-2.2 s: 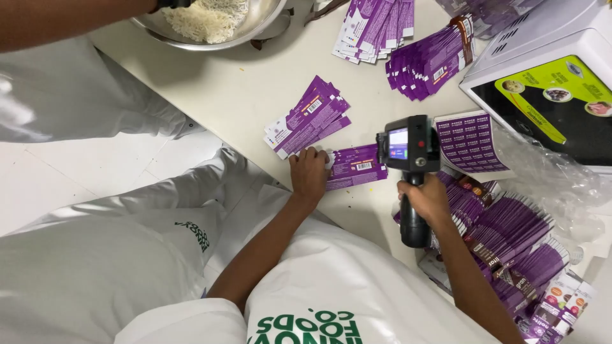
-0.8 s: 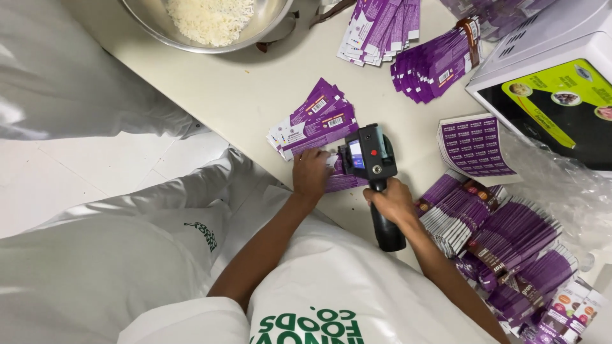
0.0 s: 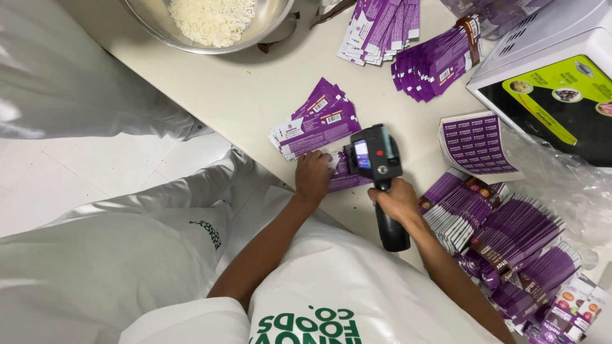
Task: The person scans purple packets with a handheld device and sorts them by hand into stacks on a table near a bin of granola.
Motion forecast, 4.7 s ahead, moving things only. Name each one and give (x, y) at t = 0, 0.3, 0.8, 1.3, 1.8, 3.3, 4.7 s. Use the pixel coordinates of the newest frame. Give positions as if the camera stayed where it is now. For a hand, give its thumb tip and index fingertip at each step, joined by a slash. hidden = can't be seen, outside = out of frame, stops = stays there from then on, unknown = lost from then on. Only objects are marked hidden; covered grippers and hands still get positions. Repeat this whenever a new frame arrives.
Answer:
black handheld scanner: (381, 178) (376, 177) (404, 174) (414, 173) (385, 177) (404, 168) (375, 176)
left hand: (333, 171)/(330, 162) (332, 170)/(330, 162) (322, 153)/(319, 143) (326, 158)/(323, 153) (332, 170)/(330, 162) (332, 167)/(329, 157) (334, 174)/(330, 164)
right hand: (372, 195)/(377, 198) (367, 196)/(373, 195) (386, 191)/(393, 192) (395, 189)/(403, 191) (373, 195)/(381, 195) (391, 185)/(400, 182) (366, 197)/(375, 194)

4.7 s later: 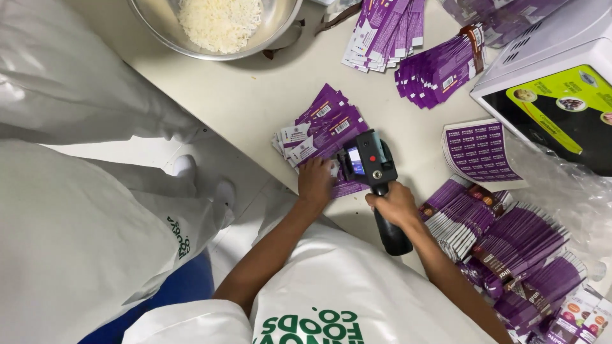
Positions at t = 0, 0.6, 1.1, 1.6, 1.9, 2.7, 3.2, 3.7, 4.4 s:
black handheld scanner: (377, 182) (379, 181) (429, 177) (419, 185) (392, 184) (398, 181) (414, 174) (380, 179) (379, 182)
small stack of purple packets: (320, 127) (320, 127) (324, 124) (291, 103) (281, 103) stops
left hand: (336, 179)/(332, 169) (335, 178)/(330, 168) (324, 148)/(302, 108) (277, 117)/(274, 105) (339, 170)/(330, 162) (326, 159)/(322, 144) (331, 162)/(327, 160) (334, 177)/(331, 167) (336, 180)/(331, 170)
right hand: (368, 202)/(377, 199) (370, 201)/(377, 200) (408, 198)/(418, 197) (399, 200)/(407, 206) (380, 205)/(386, 210) (384, 198)/(391, 201) (396, 190)/(406, 193) (371, 196)/(380, 195) (370, 201)/(379, 202)

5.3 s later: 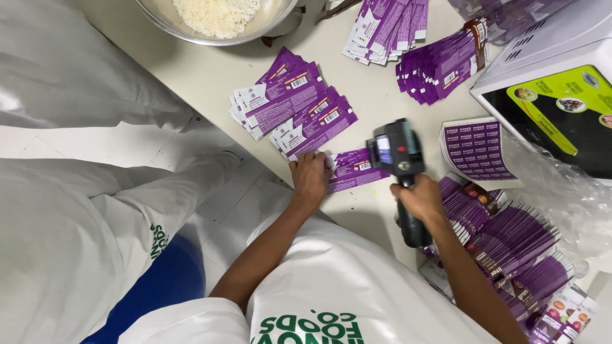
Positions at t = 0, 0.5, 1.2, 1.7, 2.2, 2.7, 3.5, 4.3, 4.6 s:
black handheld scanner: (404, 173) (376, 179) (379, 177) (427, 171) (375, 172) (390, 170) (381, 172) (376, 174) (395, 170)
left hand: (330, 173)/(326, 169) (331, 173)/(327, 163) (331, 174)/(327, 165) (320, 157)/(316, 153) (330, 168)/(329, 157) (331, 170)/(329, 156) (330, 170)/(328, 155) (328, 176)/(326, 160) (326, 170)/(324, 162)
right hand: (390, 192)/(399, 193) (369, 197)/(377, 197) (370, 194)/(378, 195) (405, 185)/(416, 180) (365, 190)/(373, 188) (377, 189)/(386, 189) (370, 189)/(377, 191) (365, 192)/(372, 195) (383, 187)/(392, 187)

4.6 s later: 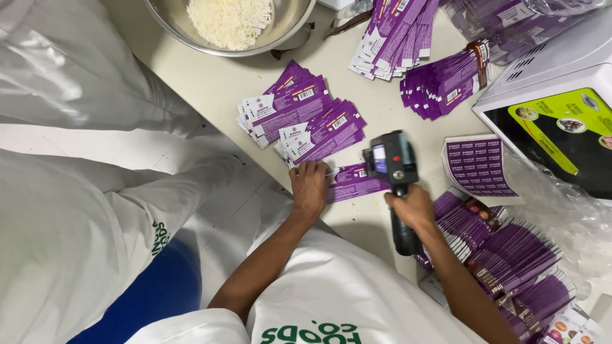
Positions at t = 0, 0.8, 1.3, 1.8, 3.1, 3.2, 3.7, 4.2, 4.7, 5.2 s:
black handheld scanner: (397, 183) (403, 183) (373, 189) (396, 189) (416, 190) (397, 192) (413, 188) (394, 190) (377, 191) (392, 190)
left hand: (328, 181)/(327, 173) (329, 179)/(329, 172) (329, 180)/(330, 172) (326, 173)/(324, 162) (317, 158)/(311, 147) (326, 168)/(324, 161) (324, 167)/(321, 164) (334, 188)/(332, 181) (332, 185)/(331, 175) (330, 180)/(329, 170)
right hand: (384, 200)/(393, 200) (390, 198)/(399, 198) (363, 207)/(372, 205) (384, 203)/(391, 201) (398, 203)/(406, 206) (383, 208)/(391, 208) (399, 203)/(404, 206) (384, 205)/(394, 206) (369, 208)/(375, 210) (380, 206)/(388, 207)

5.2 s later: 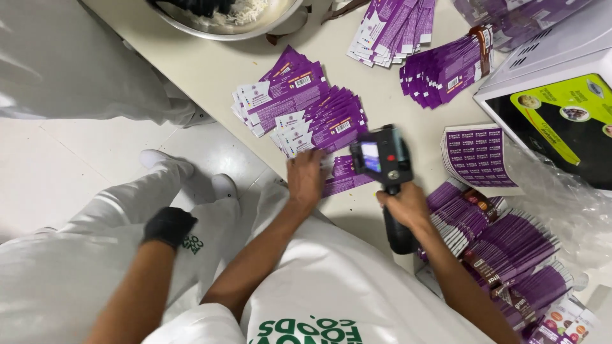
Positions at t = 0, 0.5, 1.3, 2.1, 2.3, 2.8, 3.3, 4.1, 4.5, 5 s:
black handheld scanner: (389, 180) (415, 177) (378, 182) (406, 176) (403, 177) (402, 175) (375, 179) (422, 165) (418, 162) (418, 160)
small stack of purple packets: (280, 91) (280, 91) (280, 91) (280, 91) (280, 91) (280, 91) (280, 91) (288, 86) (288, 87) (258, 85)
left hand: (327, 170)/(325, 159) (313, 153)/(313, 151) (329, 177)/(325, 169) (321, 163)/(319, 155) (316, 143)/(312, 132) (330, 166)/(329, 161) (327, 163)/(327, 158) (296, 101)/(279, 86) (288, 105)/(258, 76) (254, 91)/(245, 72)
right hand: (376, 196)/(385, 197) (397, 193)/(406, 192) (369, 200)/(376, 200) (390, 193)/(398, 193) (386, 194)/(395, 195) (388, 190)/(395, 191) (363, 196)/(370, 197) (405, 179)/(402, 173) (399, 168)/(403, 167) (363, 174)/(380, 162)

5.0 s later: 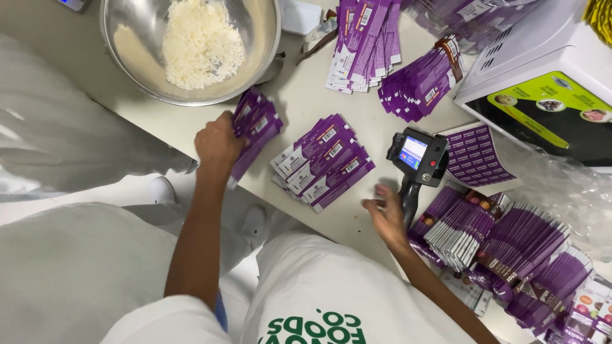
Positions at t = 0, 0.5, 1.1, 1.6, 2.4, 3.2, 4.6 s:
small stack of purple packets: (249, 134) (325, 156) (365, 156) (363, 108) (362, 48) (345, 131) (395, 191)
fanned stack of purple packets: (323, 162) (345, 170) (373, 160) (371, 104) (372, 10) (367, 106) (438, 204)
loose pile of purple and white packets: (364, 43) (364, 43) (364, 43) (364, 43) (360, 50) (326, 155) (360, 181)
left hand: (246, 142)/(235, 127) (339, 175)/(309, 133) (368, 185)/(360, 140) (381, 113)/(363, 91) (370, 15)/(343, 1) (337, 161)/(342, 118) (407, 227)/(403, 190)
right hand: (363, 202)/(377, 186) (361, 173)/(370, 164) (365, 183)/(368, 159) (375, 108)/(381, 95) (371, 19)/(379, 13) (339, 152)/(356, 115) (415, 192)/(409, 170)

